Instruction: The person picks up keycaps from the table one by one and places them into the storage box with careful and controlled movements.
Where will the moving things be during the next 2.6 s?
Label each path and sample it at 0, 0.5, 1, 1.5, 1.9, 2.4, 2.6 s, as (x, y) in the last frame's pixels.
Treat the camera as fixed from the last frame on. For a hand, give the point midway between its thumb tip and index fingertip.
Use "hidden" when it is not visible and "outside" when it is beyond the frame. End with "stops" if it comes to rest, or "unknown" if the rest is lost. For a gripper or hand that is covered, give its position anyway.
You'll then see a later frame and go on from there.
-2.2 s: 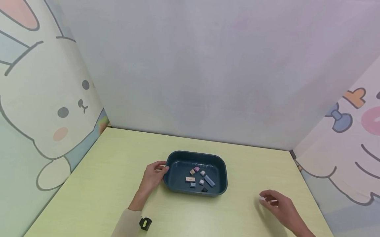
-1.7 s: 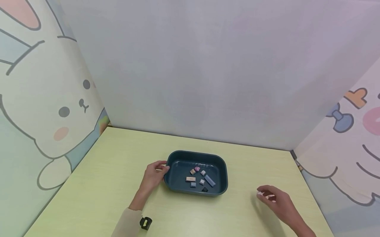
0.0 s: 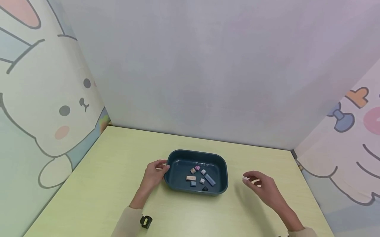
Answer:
small white keycap: (245, 178) (239, 174) (232, 171) (227, 169) (224, 167) (219, 166) (217, 165)
right hand: (245, 180) (239, 177) (232, 173) (227, 171) (224, 170) (219, 169) (217, 169)

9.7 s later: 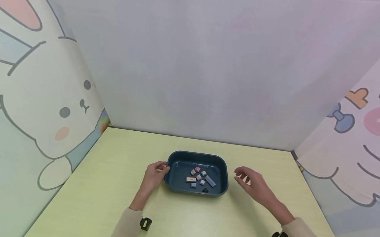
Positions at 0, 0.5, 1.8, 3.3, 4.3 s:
right hand: (236, 179) (244, 182) (264, 192) (276, 203) (277, 205)

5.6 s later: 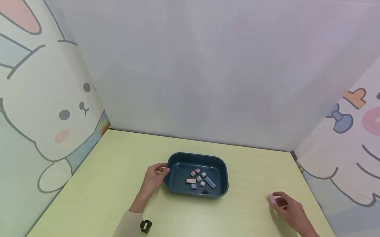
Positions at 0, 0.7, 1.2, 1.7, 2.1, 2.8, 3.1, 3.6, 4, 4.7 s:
long pink keycap: (273, 199) (270, 200) (268, 198) (265, 194) (263, 191) (257, 184) (254, 181) (249, 176) (244, 172) (237, 168)
right hand: (275, 202) (274, 204) (271, 202) (268, 198) (266, 194) (259, 187) (255, 183) (251, 178) (246, 174) (238, 171)

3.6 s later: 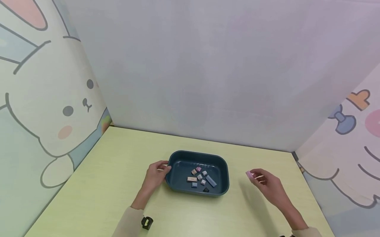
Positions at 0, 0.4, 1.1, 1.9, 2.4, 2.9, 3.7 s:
long pink keycap: (250, 175) (245, 171) (238, 167) (229, 164) (225, 163) (221, 162) (214, 164)
right hand: (252, 177) (247, 174) (239, 170) (230, 167) (226, 165) (222, 164) (215, 166)

